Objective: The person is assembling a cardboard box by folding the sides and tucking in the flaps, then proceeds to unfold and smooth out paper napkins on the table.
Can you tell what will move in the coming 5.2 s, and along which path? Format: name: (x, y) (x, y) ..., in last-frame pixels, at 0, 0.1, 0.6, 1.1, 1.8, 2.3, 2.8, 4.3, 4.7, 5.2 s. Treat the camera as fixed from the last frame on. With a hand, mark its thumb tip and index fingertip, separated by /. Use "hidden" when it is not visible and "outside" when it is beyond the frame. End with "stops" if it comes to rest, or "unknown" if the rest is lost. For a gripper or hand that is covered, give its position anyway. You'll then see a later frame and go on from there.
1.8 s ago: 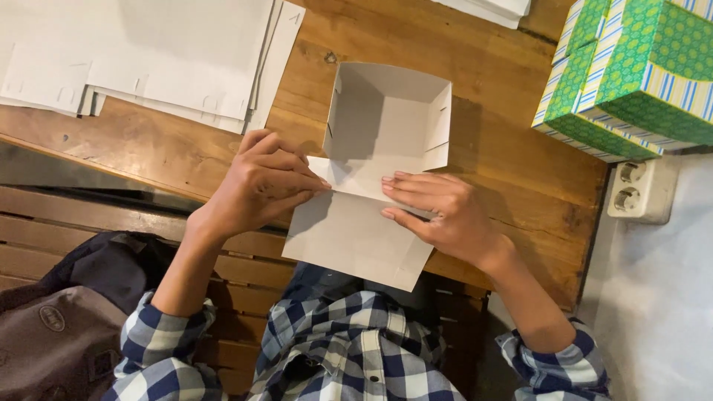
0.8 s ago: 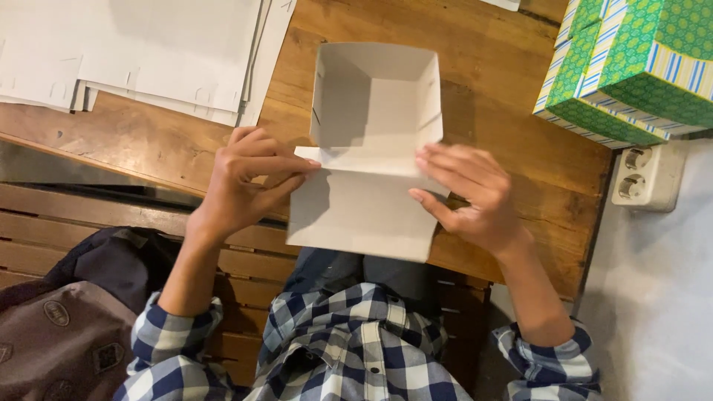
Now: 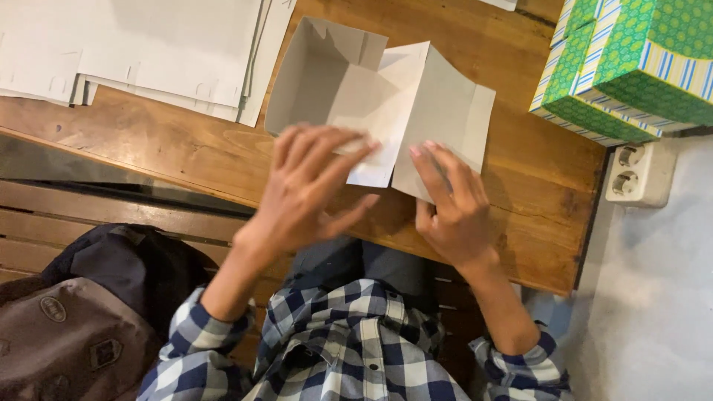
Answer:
green patterned cardboard box with white interior: (384, 111) (387, 109) (395, 119) (396, 120) (390, 108) (381, 100) (386, 106) (370, 116) stops
left hand: (375, 195)/(374, 147) (362, 198)/(357, 125) (335, 176)/(341, 177) (351, 182)/(360, 196) (348, 173)/(364, 185) (359, 173)/(359, 175) (372, 168)/(372, 163) (388, 171)/(392, 170) (386, 176)/(394, 173) (382, 183)/(398, 177)
right hand: (433, 184)/(410, 150) (444, 185)/(410, 149) (397, 180)/(395, 177) (394, 172)/(394, 175) (367, 167)/(377, 175) (370, 164)/(377, 164) (382, 196)/(369, 198) (397, 173)/(377, 202) (388, 180)/(377, 191) (399, 175)/(378, 191)

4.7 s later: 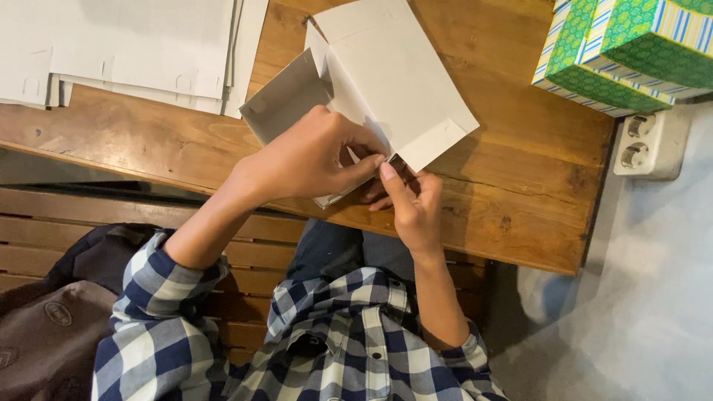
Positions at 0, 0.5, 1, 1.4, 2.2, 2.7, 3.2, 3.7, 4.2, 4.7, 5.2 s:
green patterned cardboard box with white interior: (359, 98) (361, 98) (358, 99) (356, 102) (356, 104) (360, 106) (359, 106) (363, 107) (358, 108) (359, 111) (369, 108)
left hand: (381, 163)/(389, 159) (376, 171)/(393, 164) (369, 166)/(379, 161) (368, 168)/(372, 162) (367, 176)/(371, 173) (366, 179)/(377, 171) (366, 177)/(375, 169) (369, 185)/(376, 176) (375, 205)/(377, 184) (369, 195)/(377, 187) (371, 186)/(377, 185)
right hand: (384, 167)/(373, 178) (394, 161)/(374, 179) (392, 168)/(379, 197) (393, 181)/(386, 181) (394, 181)/(388, 184) (385, 177)/(382, 187) (385, 187)/(380, 186) (386, 189)/(383, 194) (383, 185)/(384, 193) (382, 184)/(385, 193) (379, 184)/(378, 194)

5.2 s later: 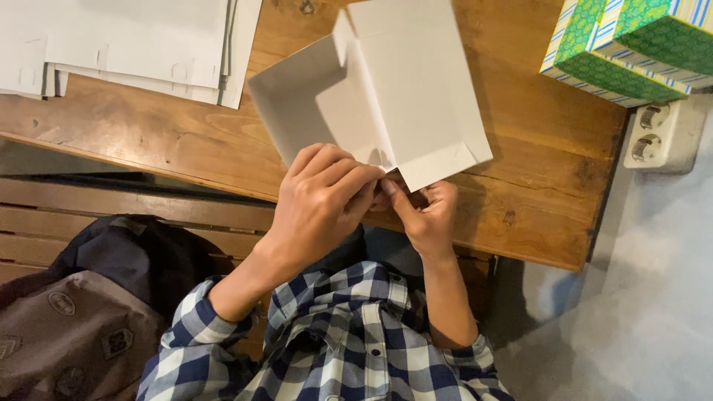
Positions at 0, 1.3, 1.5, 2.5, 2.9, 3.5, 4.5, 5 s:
green patterned cardboard box with white interior: (368, 98) (355, 87) (390, 72) (377, 82) (402, 84) (405, 86) (389, 85) (404, 79)
left hand: (370, 179)/(376, 178) (384, 172)/(382, 141) (360, 167)/(329, 116) (423, 215)/(429, 180) (442, 241)/(458, 211) (389, 174)/(388, 171) (379, 156)/(379, 153) (428, 145)/(424, 148)
right hand: (379, 176)/(377, 187) (395, 146)/(402, 165) (423, 141)/(434, 159) (459, 36)/(456, 14) (448, 161)/(436, 148) (449, 170)/(441, 172) (451, 183)/(445, 188) (448, 168)/(438, 172)

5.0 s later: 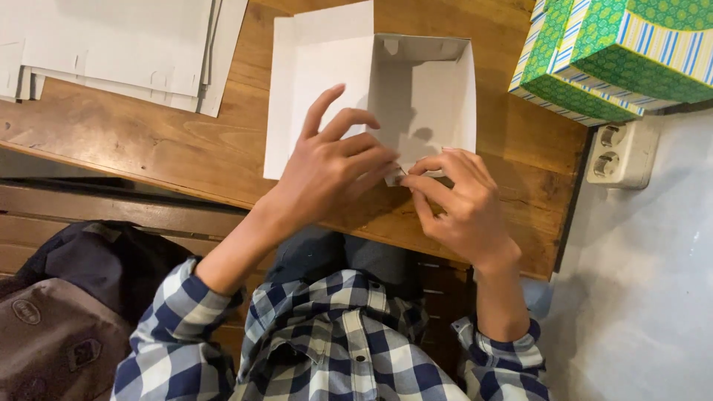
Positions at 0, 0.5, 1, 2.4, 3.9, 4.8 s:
green patterned cardboard box with white interior: (373, 95) (389, 82) (391, 85) (412, 99) (415, 96) (420, 99)
left hand: (396, 157)/(392, 160) (422, 150)/(410, 154) (432, 155)/(406, 162) (411, 162)/(404, 175) (412, 157)/(412, 160) (416, 169)/(411, 176)

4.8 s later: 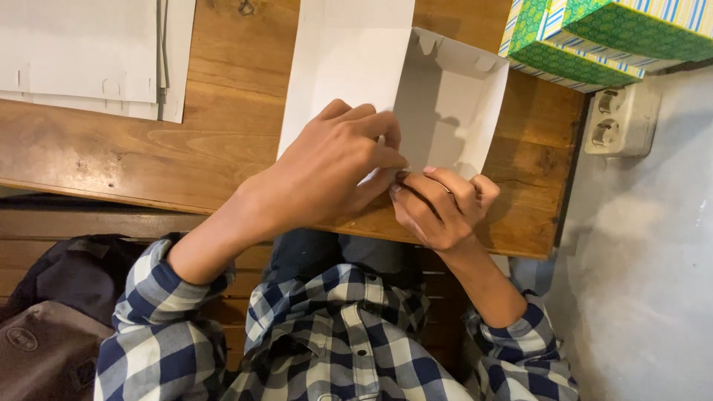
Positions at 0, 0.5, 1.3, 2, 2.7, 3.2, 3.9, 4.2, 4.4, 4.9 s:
green patterned cardboard box with white interior: (396, 87) (394, 88) (390, 95) (394, 99) (397, 102) (398, 107) (387, 104) (388, 102) (383, 95) (376, 95)
left hand: (398, 166)/(394, 172) (395, 165)/(387, 169) (378, 178)/(396, 158) (371, 173)/(404, 154) (377, 177)/(399, 170) (369, 184)/(424, 132) (280, 152)/(295, 105) (356, 211)/(289, 103) (355, 195)/(280, 79) (349, 190)/(252, 72)
right hand: (409, 176)/(401, 190) (409, 177)/(399, 190) (404, 173)/(411, 170) (401, 181)/(408, 178) (403, 183)/(413, 185) (420, 194)/(425, 181) (443, 166)/(444, 162) (431, 125)/(458, 170) (438, 125)/(454, 164) (468, 61)/(449, 59)

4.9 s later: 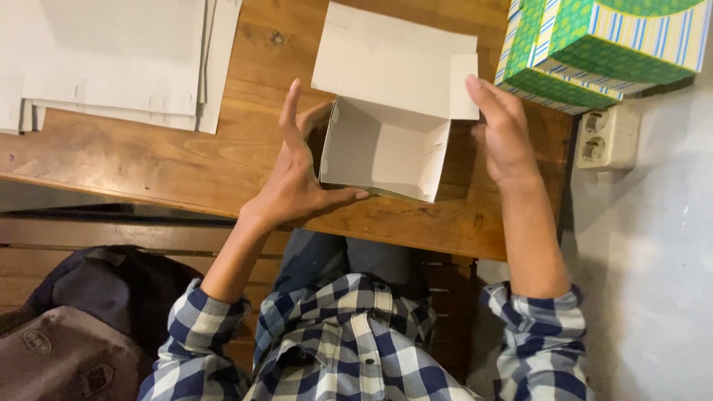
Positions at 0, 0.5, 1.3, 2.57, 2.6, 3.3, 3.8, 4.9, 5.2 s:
green patterned cardboard box with white interior: (392, 108) (395, 105) (384, 78) (384, 54) (383, 55) (374, 69) (370, 71) stops
left hand: (367, 191)/(292, 85) (372, 168)/(279, 62) (458, 142)/(441, 146) (449, 96)/(446, 94) (446, 99)/(443, 98) (448, 108)/(449, 106) (442, 110)/(446, 110) (432, 116)/(432, 118) (430, 116)/(425, 120)
right hand: (470, 81)/(453, 81) (476, 111)/(474, 87) (459, 125)/(460, 99) (483, 72)/(489, 68) (479, 75)/(486, 72) (470, 106)/(471, 103) (463, 112)/(467, 110) (458, 117)/(467, 111) (453, 118)/(464, 115)

